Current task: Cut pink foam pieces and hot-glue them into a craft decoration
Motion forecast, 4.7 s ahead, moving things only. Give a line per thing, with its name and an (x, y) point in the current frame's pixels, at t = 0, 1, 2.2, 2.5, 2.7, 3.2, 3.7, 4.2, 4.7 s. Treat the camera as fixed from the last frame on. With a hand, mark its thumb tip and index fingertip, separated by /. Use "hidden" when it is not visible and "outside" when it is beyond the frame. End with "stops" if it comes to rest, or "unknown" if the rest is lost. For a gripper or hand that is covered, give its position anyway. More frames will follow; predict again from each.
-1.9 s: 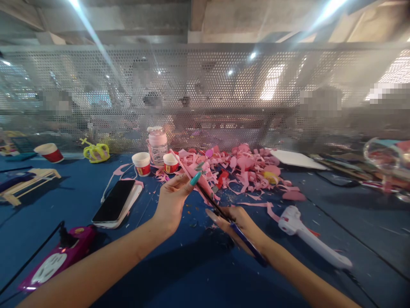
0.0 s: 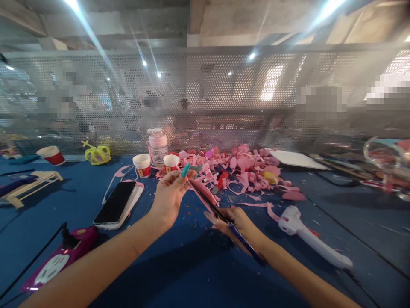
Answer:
blue-handled scissors: (227, 222) (227, 223) (234, 229) (233, 228) (233, 228) (232, 227) (236, 209) (237, 205) (241, 201)
thin pink foam strip: (199, 195) (202, 197) (202, 194) (202, 194) (202, 194) (201, 192) (192, 180) (206, 193) (206, 190)
triangular pink foam piece: (204, 191) (208, 196) (216, 202) (217, 203) (218, 203) (216, 202) (218, 185) (223, 183) (223, 189)
left hand: (188, 174)/(182, 176) (189, 177)/(188, 177) (202, 191)/(187, 160) (202, 193)/(187, 162) (204, 193)/(187, 163) (203, 192)/(189, 164) (187, 172)/(177, 159) (197, 181)/(188, 164) (197, 183)/(190, 164)
right hand: (208, 221)/(220, 227) (209, 222)/(225, 227) (212, 238)/(230, 237) (208, 243)/(227, 240) (209, 222)/(222, 234) (209, 221)/(228, 235) (226, 194)/(230, 218) (223, 196)/(222, 212) (228, 187)/(229, 204)

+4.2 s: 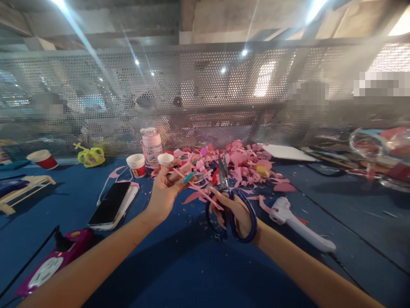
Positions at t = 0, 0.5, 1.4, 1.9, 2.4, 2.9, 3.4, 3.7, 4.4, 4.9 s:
blue-handled scissors: (228, 198) (232, 195) (236, 191) (242, 193) (245, 188) (243, 190) (244, 190) (237, 192) (231, 189) (226, 195)
thin pink foam strip: (197, 188) (197, 185) (195, 180) (199, 183) (203, 187) (202, 190) (198, 192) (195, 204) (186, 187) (187, 187)
triangular pink foam piece: (215, 178) (215, 184) (214, 194) (215, 216) (217, 207) hidden hidden hidden hidden hidden
left hand: (188, 177)/(179, 161) (188, 179)/(181, 161) (183, 175)/(178, 159) (188, 178)/(184, 165) (204, 203)/(198, 176) (206, 208)/(206, 199) (174, 181)/(178, 169) (193, 198)/(197, 185) (171, 180)/(178, 180) (169, 180)/(177, 180)
right hand: (214, 190)/(214, 206) (220, 182)/(221, 198) (219, 184)/(214, 182) (226, 184)/(220, 196) (222, 184)/(226, 190) (220, 187)/(229, 193) (222, 185)/(230, 192) (217, 188)/(227, 198) (223, 191)/(232, 195) (221, 198)/(229, 198)

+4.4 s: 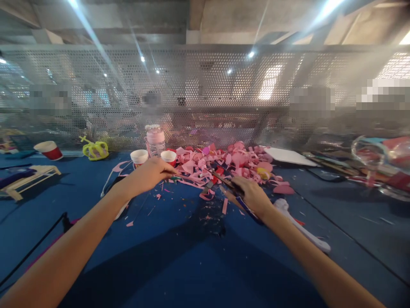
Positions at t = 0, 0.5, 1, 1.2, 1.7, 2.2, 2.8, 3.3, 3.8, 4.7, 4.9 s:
blue-handled scissors: (232, 187) (226, 193) (225, 194) (225, 194) (226, 195) (235, 189) (228, 192) (228, 191) (230, 189) (233, 187) (230, 188)
thin pink foam strip: (189, 183) (190, 183) (191, 183) (191, 183) (191, 182) (192, 183) (201, 169) (203, 171) (204, 171) (202, 176) (199, 172)
left hand: (175, 175)/(182, 176) (172, 175)/(180, 176) (173, 176)/(180, 177) (173, 176)/(180, 177) (173, 176)/(181, 177) (180, 175)/(185, 175) (187, 174)/(192, 172) (190, 177)/(195, 174) (190, 177)/(195, 175) (191, 180)/(195, 179) (181, 171)/(189, 170)
right hand: (224, 189)/(233, 193) (222, 196)/(229, 196) (220, 196)/(228, 196) (220, 196)/(228, 196) (221, 197)/(229, 199) (223, 185)/(227, 198) (222, 189)/(217, 200) (222, 187)/(224, 201) unknown

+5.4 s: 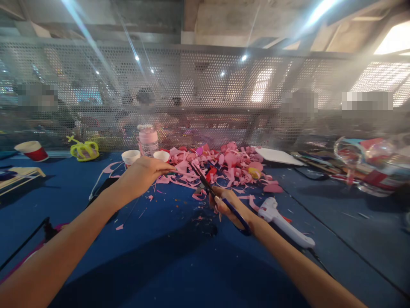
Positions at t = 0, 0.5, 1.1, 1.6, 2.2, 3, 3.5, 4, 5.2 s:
white hot glue gun: (283, 222) (283, 222) (283, 222) (283, 222) (283, 222) (283, 222) (269, 211) (232, 188) (224, 204)
thin pink foam strip: (186, 174) (186, 175) (190, 172) (192, 186) (200, 199) (200, 190) (187, 186) (188, 185) (194, 189)
curved pink foam offcut: (253, 204) (253, 204) (253, 204) (253, 204) (253, 204) (253, 204) (253, 204) (223, 191) (214, 220)
left hand: (168, 170)/(177, 170) (169, 170)/(177, 170) (178, 175)/(183, 174) (192, 196)/(192, 200) (199, 209)/(203, 206) (190, 199)/(194, 198) (190, 195)/(189, 196) (191, 195)/(190, 195) (195, 199)/(193, 201)
right hand: (213, 198)/(210, 204) (208, 197)/(203, 198) (210, 193)/(219, 199) (214, 191)/(221, 188) (209, 187)/(212, 191) (225, 186)/(226, 175) (275, 220)/(277, 217) (236, 197)/(234, 190) (226, 215)/(224, 208)

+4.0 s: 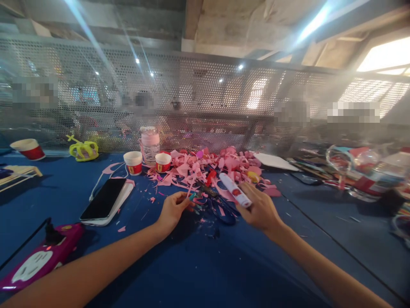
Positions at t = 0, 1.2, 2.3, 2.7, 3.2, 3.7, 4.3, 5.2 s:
white hot glue gun: (236, 191) (228, 206) stops
curved pink foam offcut: (225, 194) (217, 222) (219, 223) (217, 224) (216, 224) (217, 220) stops
right hand: (238, 199)/(236, 193) (229, 218)/(226, 211) stops

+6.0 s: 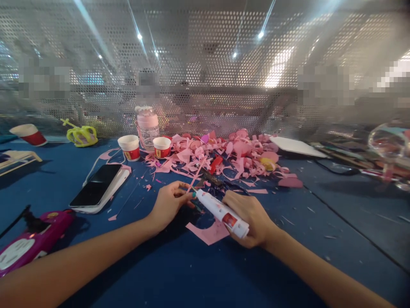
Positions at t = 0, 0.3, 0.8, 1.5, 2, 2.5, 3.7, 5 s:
white hot glue gun: (222, 213) (220, 213) (220, 213) (221, 211) (221, 212) (223, 208) (227, 204) (230, 202)
curved pink foam offcut: (209, 234) (206, 233) (206, 232) (207, 230) (208, 233) (209, 227) (213, 221) (214, 218)
left hand: (194, 193)/(191, 190) (195, 193)/(189, 194) (194, 194)/(189, 195) (193, 194)/(188, 195) (193, 194)/(189, 190) (193, 194)/(190, 182) (194, 193)/(191, 194) (194, 194)/(192, 195)
right hand: (226, 222)/(227, 215) (224, 222)/(225, 217) (224, 221)/(227, 217) (225, 218)/(229, 216) (224, 220)/(228, 217) (227, 217)/(230, 214) (229, 212)/(232, 209) (232, 209)/(235, 209)

